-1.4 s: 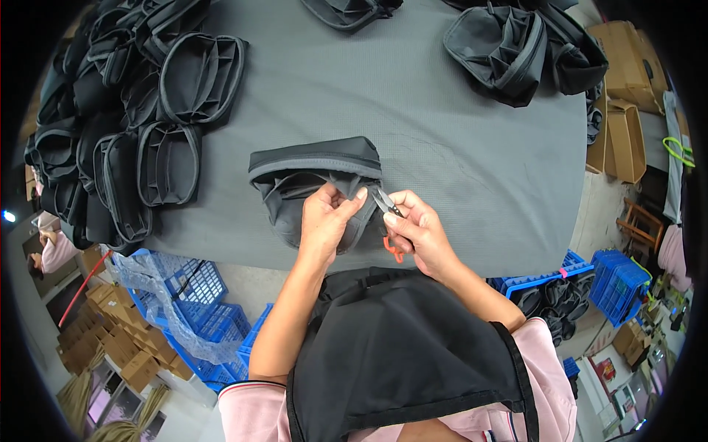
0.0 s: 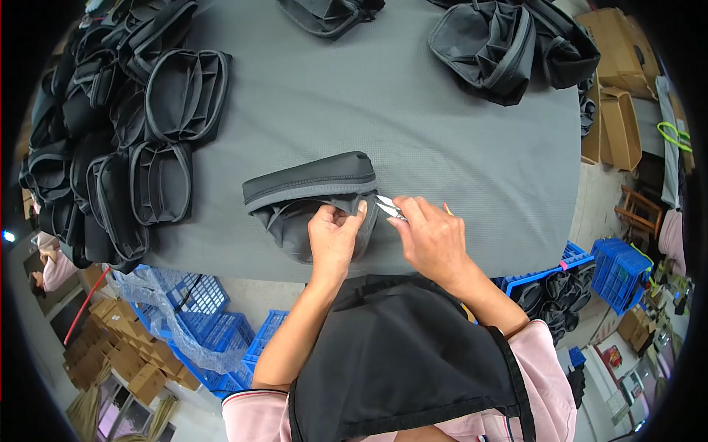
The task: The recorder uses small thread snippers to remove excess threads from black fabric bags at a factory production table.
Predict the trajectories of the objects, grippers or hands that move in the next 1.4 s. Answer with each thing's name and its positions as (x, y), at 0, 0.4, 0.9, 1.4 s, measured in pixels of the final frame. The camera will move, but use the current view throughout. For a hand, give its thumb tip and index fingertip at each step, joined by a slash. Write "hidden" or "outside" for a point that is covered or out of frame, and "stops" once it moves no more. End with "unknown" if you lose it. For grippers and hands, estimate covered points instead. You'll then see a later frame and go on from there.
small thread snippers: (396, 211) (397, 212) (400, 231) (394, 227)
right hand: (397, 220)/(400, 204) (398, 218)/(403, 207) (398, 238)/(403, 222) (396, 236)/(396, 219)

